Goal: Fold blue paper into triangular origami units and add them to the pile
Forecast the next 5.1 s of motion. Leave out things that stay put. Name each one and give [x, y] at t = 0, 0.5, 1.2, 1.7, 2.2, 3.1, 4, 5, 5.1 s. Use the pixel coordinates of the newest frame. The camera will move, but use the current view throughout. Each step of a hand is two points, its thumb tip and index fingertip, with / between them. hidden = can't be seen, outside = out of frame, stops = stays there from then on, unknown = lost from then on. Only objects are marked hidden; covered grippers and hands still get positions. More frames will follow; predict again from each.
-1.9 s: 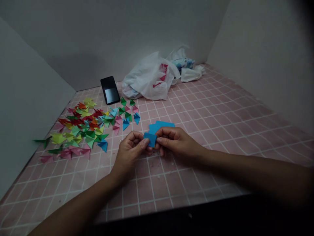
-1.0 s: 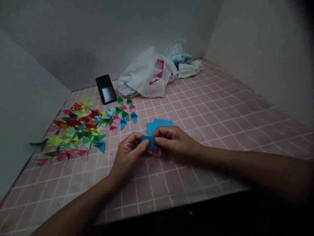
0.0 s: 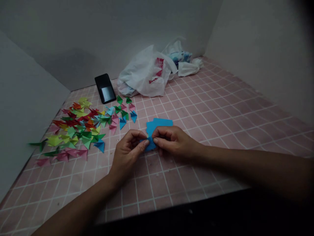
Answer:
folded blue paper: [151, 144] [151, 145] [150, 148] [150, 150] [148, 149] [147, 135] [147, 143] [149, 141] [150, 141]
left hand: [148, 141]/[145, 139] [149, 141]/[147, 140] [151, 145]/[148, 146] [151, 145]/[145, 140] [147, 141]/[141, 141] [150, 141]/[146, 147] [148, 139]/[147, 143] [145, 140]/[143, 150] [141, 138]/[140, 148]
right hand: [153, 141]/[154, 145] [153, 141]/[155, 146] [154, 145]/[157, 150] [150, 149]/[155, 152] [149, 149]/[160, 154] [149, 138]/[157, 145] [148, 142]/[156, 149] [152, 141]/[159, 147] [153, 139]/[160, 145]

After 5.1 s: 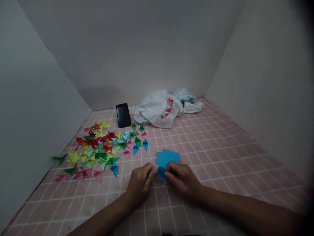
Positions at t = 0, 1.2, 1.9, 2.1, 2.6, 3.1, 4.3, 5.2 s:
folded blue paper: [161, 173] [174, 134] [171, 128] [174, 128] [148, 157] [147, 163] [147, 163] [148, 160]
left hand: [154, 169]/[152, 178] [152, 160]/[145, 168] [153, 163]/[145, 170] [151, 160]/[145, 169] [171, 173]/[167, 162] [175, 185]/[169, 167] [169, 182]/[164, 165] [173, 186]/[165, 165]
right hand: [164, 172]/[170, 178] [175, 133]/[175, 129] [172, 127]/[171, 126] [175, 125]/[176, 129] [155, 159]/[151, 163] [154, 165]/[150, 166] [152, 164]/[149, 165] [151, 162]/[151, 165]

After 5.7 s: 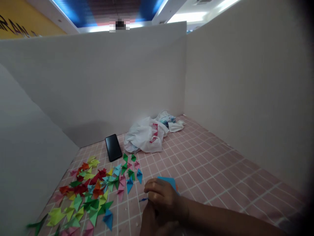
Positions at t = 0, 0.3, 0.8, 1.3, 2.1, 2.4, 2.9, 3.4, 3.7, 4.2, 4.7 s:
folded blue paper: [144, 200] [144, 201] [145, 203] [144, 200] [144, 197] [146, 199] [145, 202] [153, 173] [161, 157] stops
left hand: [174, 219]/[164, 199] [175, 223]/[163, 200] [177, 224]/[166, 202] [175, 223]/[166, 200] [172, 217]/[164, 202] [175, 220]/[165, 202] [176, 222]/[167, 202] [172, 218]/[171, 218] [119, 169]/[120, 169] [123, 158]/[125, 156] [124, 160]/[125, 157]
right hand: [148, 204]/[148, 205] [150, 203]/[149, 207] [152, 207]/[148, 207] [153, 201]/[149, 207] [150, 199]/[147, 204] [150, 201]/[147, 204] [151, 203]/[148, 207] [158, 175]/[155, 177] [163, 156]/[164, 160] stops

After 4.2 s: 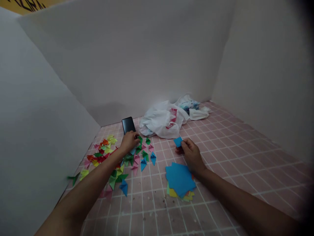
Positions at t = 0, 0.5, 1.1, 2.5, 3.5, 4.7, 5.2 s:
folded blue paper: [178, 142] [178, 142] [177, 142] [175, 144] [158, 171] stops
green origami unit: [140, 140] [141, 141] [141, 140] [123, 142] [124, 145] stops
left hand: [138, 139]/[140, 137] [139, 141]/[140, 139] [139, 141]/[140, 141] [121, 142]/[123, 142] [159, 173]/[157, 178] [157, 175]/[155, 176] [156, 174]/[153, 175]
right hand: [180, 140]/[180, 146] [179, 141]/[180, 146] [179, 141]/[179, 146] [176, 142]/[178, 146] [159, 176]/[163, 176] [162, 173]/[163, 171] [162, 173]/[163, 171]

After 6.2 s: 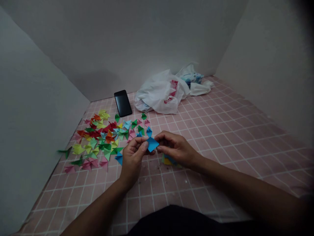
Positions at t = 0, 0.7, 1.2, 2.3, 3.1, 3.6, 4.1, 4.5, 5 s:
folded blue paper: [153, 144] [153, 142] [152, 142] [154, 143] [154, 143] [157, 148] [155, 145] [156, 145] [158, 148]
left hand: [148, 142]/[147, 141] [153, 145]/[152, 141] [153, 145]/[151, 142] [151, 146]/[149, 145] [152, 145]/[150, 145] [157, 150]/[157, 151] [153, 147]/[154, 148] [150, 144]/[152, 145] [155, 149]/[157, 145]
right hand: [157, 149]/[154, 144] [158, 142]/[157, 141] [156, 146]/[155, 143] [158, 145]/[161, 144] [157, 145]/[160, 144] [157, 146]/[160, 150] [157, 145]/[160, 149] [158, 143]/[162, 146] [158, 142]/[162, 146]

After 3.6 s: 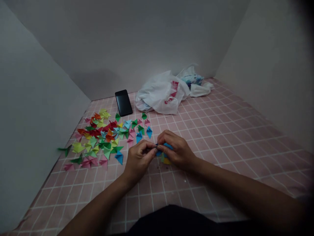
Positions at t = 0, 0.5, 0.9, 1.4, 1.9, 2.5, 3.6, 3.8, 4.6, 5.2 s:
folded blue paper: [158, 147] [155, 145] [156, 145] [158, 147] [159, 144] [155, 142] [155, 146] [155, 144] [155, 144] [153, 141]
left hand: [157, 149]/[157, 151] [154, 146]/[154, 147] [150, 143]/[152, 144] [155, 148]/[157, 144] [155, 147]/[156, 148] [153, 146]/[152, 147] [155, 145]/[151, 141] [154, 145]/[151, 147] [154, 144]/[152, 148] [157, 146]/[154, 151]

